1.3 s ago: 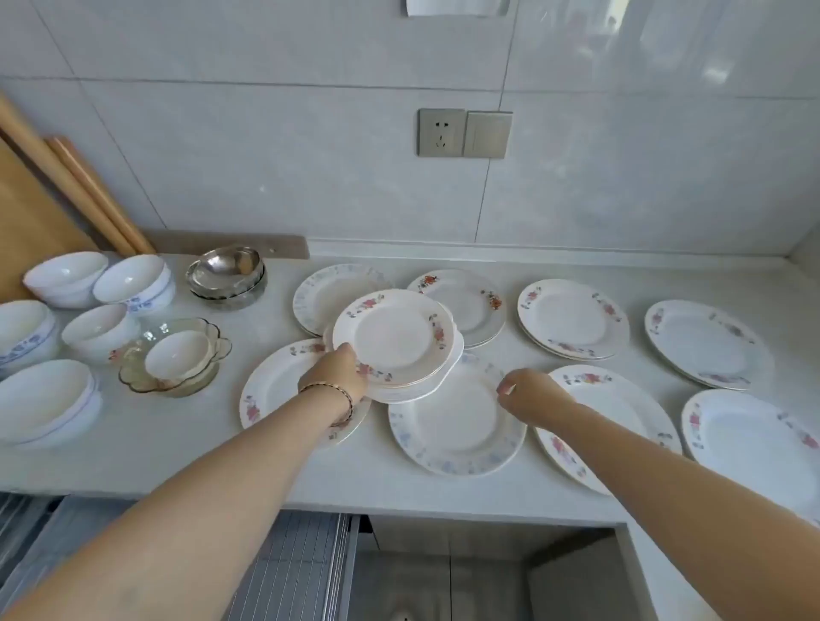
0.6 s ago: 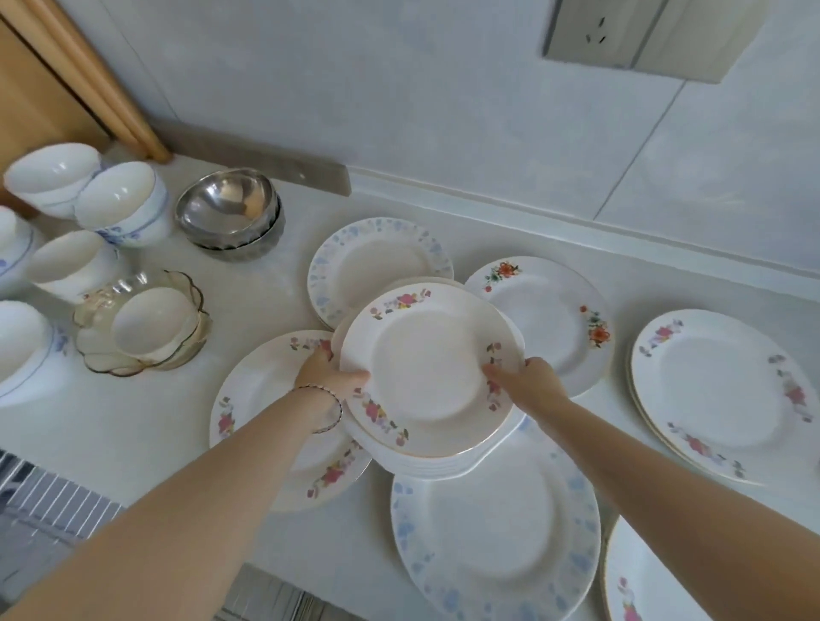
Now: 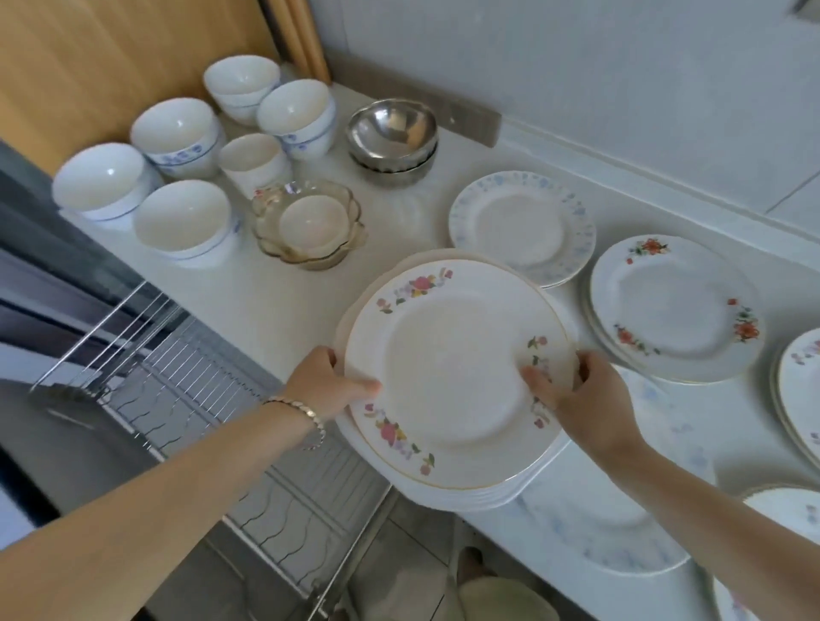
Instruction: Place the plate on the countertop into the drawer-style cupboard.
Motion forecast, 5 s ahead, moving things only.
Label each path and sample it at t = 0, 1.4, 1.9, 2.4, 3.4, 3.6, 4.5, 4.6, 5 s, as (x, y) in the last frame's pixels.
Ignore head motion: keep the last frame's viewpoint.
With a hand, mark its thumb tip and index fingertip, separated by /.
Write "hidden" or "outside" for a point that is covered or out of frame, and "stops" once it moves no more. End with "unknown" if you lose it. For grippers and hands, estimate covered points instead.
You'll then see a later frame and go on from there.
stack of plates with pink floral top plate: (457, 378) (344, 442) (350, 440) (346, 443) (321, 443) stops
pink floral plates: (422, 341) (422, 341) (422, 341) (422, 341) (422, 341) (430, 339) (217, 494) (238, 498) (325, 459)
left hand: (381, 385)/(353, 371) (300, 452)/(281, 443) (303, 449)/(290, 440) (298, 455)/(281, 441) (357, 327)/(339, 312) (371, 341)/(363, 331) (155, 484)/(163, 473) (178, 479)/(187, 466) (275, 450)/(274, 435)
right hand: (521, 370)/(550, 373) (367, 430)/(389, 428) (349, 489)/(363, 491) (346, 498)/(359, 502) (467, 330)/(494, 315) (470, 331)/(512, 331) (249, 501)/(288, 482) (267, 508)/(306, 495) (352, 471)/(380, 467)

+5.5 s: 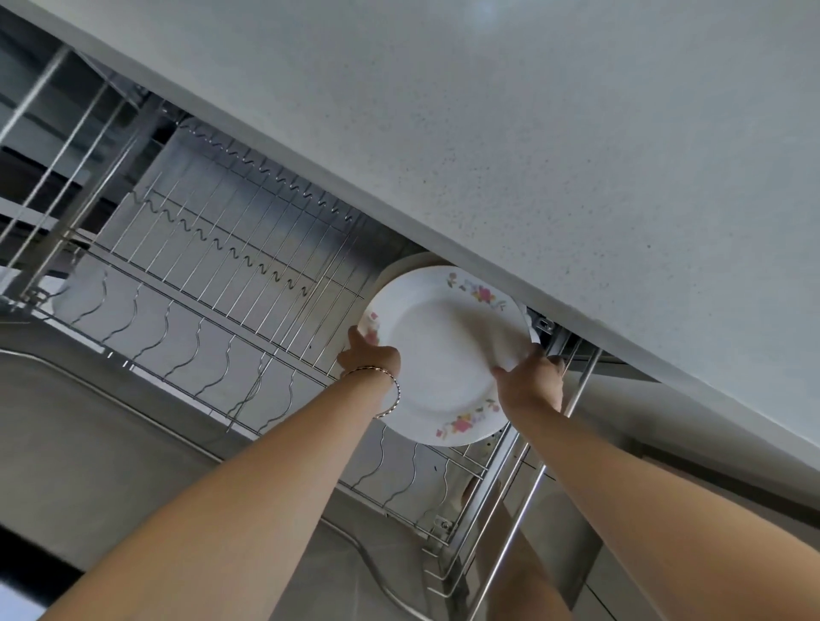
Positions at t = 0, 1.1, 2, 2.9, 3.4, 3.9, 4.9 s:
pink floral plates: (445, 355) (476, 366) (476, 366) (476, 366) hidden hidden hidden
blue-patterned plates: outside outside outside (414, 387) (445, 359) (447, 358) hidden
left hand: (382, 362)/(354, 328) outside outside/(808, 343) (316, 352)/(314, 342) (375, 356)/(354, 329) (380, 393)/(364, 362) outside
right hand: (497, 367)/(530, 354) outside outside (488, 381)/(504, 378) (522, 364)/(545, 348) (520, 377)/(543, 352) outside

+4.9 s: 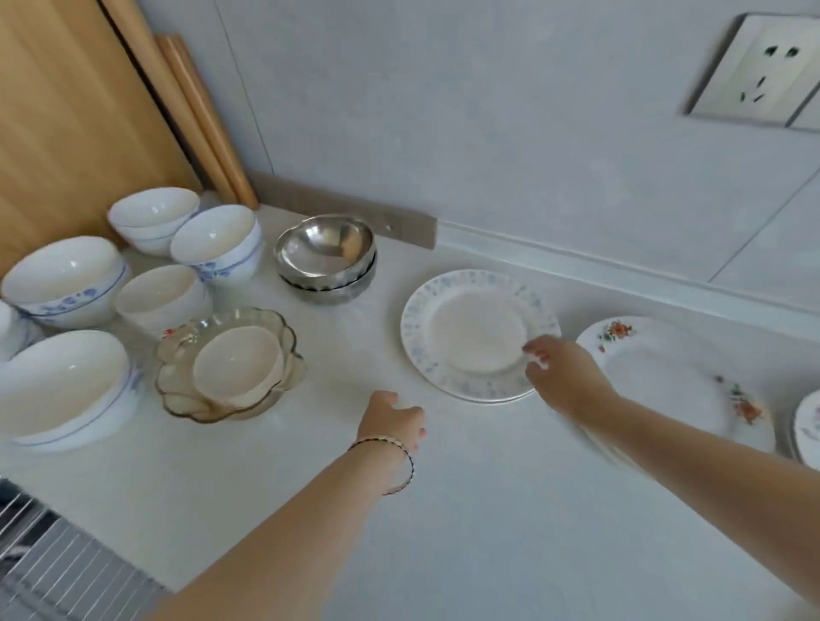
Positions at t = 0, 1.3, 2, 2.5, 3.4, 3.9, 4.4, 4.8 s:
blue-patterned plates: (479, 334) outside outside outside outside stops
orange-flowered plates: (673, 391) (673, 391) (673, 391) (673, 391) (673, 391) (673, 391) (673, 391) (659, 404)
left hand: (417, 417)/(403, 396) outside outside outside outside (372, 615)/outside (599, 452)/(565, 422) (601, 434)/(588, 423)
right hand: (533, 363)/(522, 348) (367, 609)/(391, 529) outside outside outside outside/(550, 593) (741, 391)/(755, 391) (724, 403)/(720, 399)

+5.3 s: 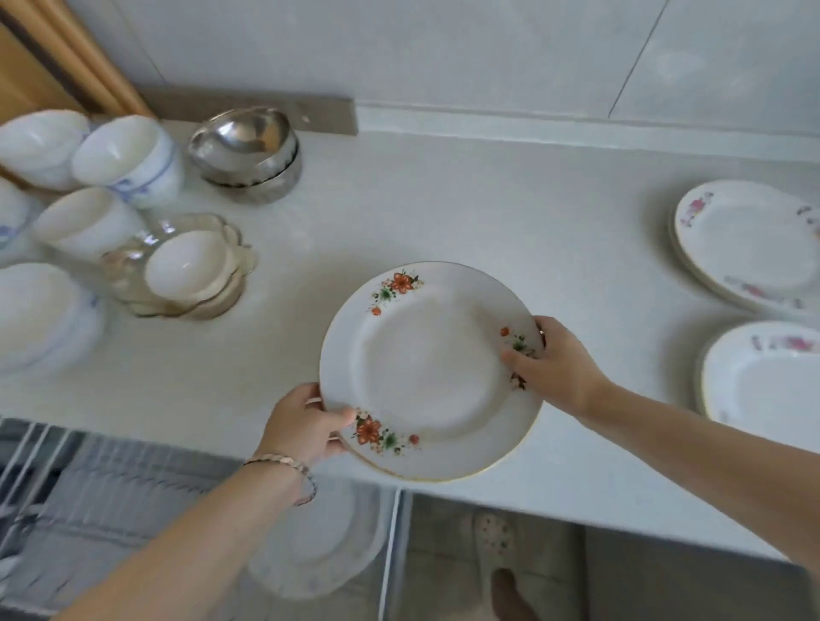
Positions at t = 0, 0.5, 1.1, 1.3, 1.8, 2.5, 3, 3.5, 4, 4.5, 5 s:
orange-flowered plates: (432, 371) outside (304, 523) (304, 516) (309, 509) (301, 509) stops
dark-rimmed dish with orange tulips: hidden hidden hidden hidden hidden hidden outside outside outside outside (271, 560)
left hand: (352, 415)/(348, 391) outside (239, 534)/(240, 524) (236, 527)/(238, 514) (266, 514)/(259, 522) (308, 570)/(310, 587) outside outside (709, 612)/outside outside (142, 603)/(165, 595)
right hand: (502, 346)/(509, 323) (301, 614)/(327, 568) (359, 546)/(377, 521) (365, 551)/(381, 517) (350, 550)/(385, 515) outside/(429, 609) outside outside outside outside/(362, 612) (324, 587)/(341, 545)

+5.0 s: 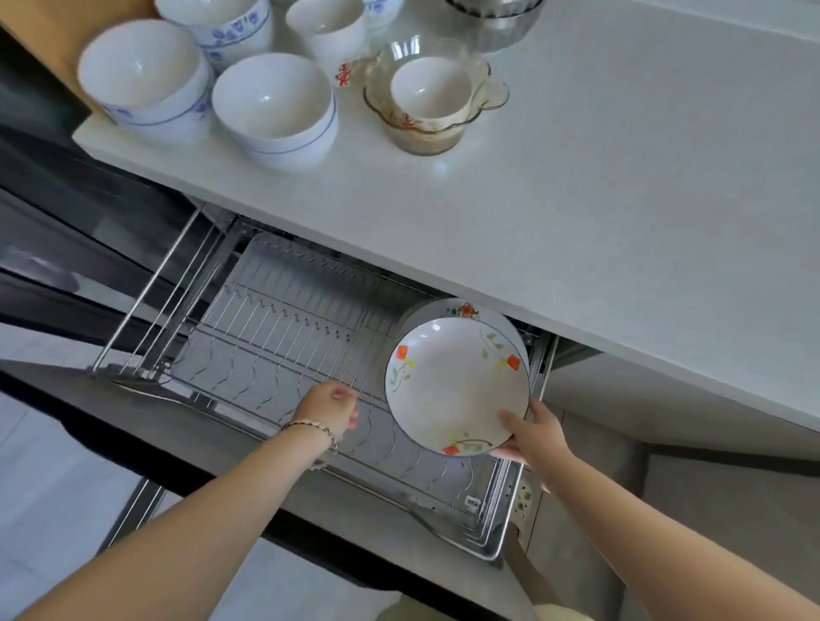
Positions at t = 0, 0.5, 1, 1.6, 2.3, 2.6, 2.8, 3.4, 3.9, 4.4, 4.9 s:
dark-rimmed dish with orange tulips: (457, 387) (465, 362) stops
pink floral plates: outside outside outside outside outside outside outside (336, 362) (307, 355) (330, 322) (331, 312)
left hand: (348, 391)/(357, 393) (348, 403)/(361, 403) (361, 422)/(378, 425) (781, 352)/(810, 368) outside outside/(818, 326) (708, 293)/(700, 294) (261, 330)/(260, 350) (272, 330)/(270, 326) (302, 309)/(296, 296) (306, 290)/(307, 284)
right hand: (499, 421)/(505, 396) (491, 404)/(505, 389) (501, 427)/(500, 442) outside outside outside outside (390, 339)/(424, 328) (351, 364)/(373, 350) (353, 346)/(383, 316) (348, 346)/(374, 321)

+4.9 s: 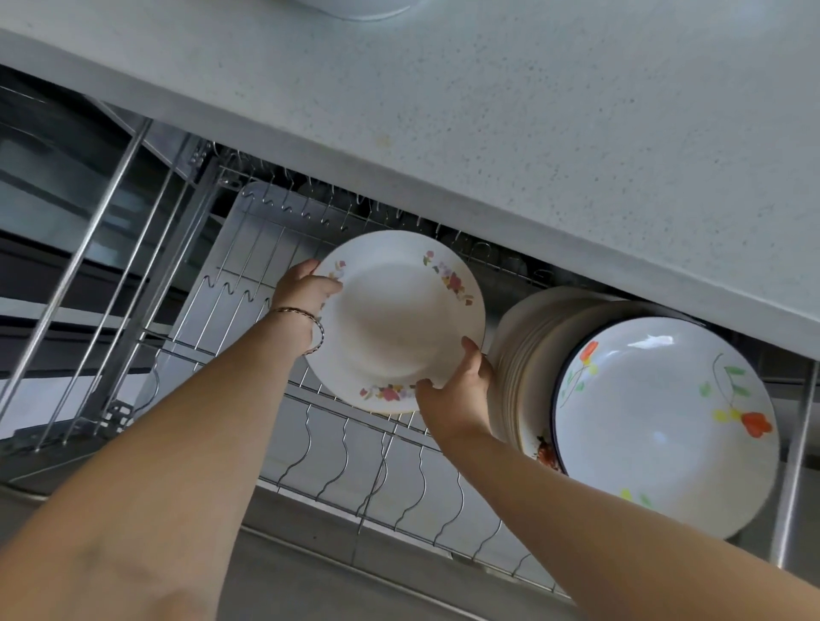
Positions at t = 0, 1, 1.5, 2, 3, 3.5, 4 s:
pink floral plates: (393, 321) (395, 319) (398, 306) stops
pink floral plates: outside outside outside outside outside outside (573, 591)
left hand: (350, 287)/(343, 271) (351, 321)/(317, 307) (798, 481)/outside outside outside outside (296, 490)/(339, 446)
right hand: (429, 382)/(463, 333) (437, 415)/(456, 364) outside outside outside outside outside/(772, 597)

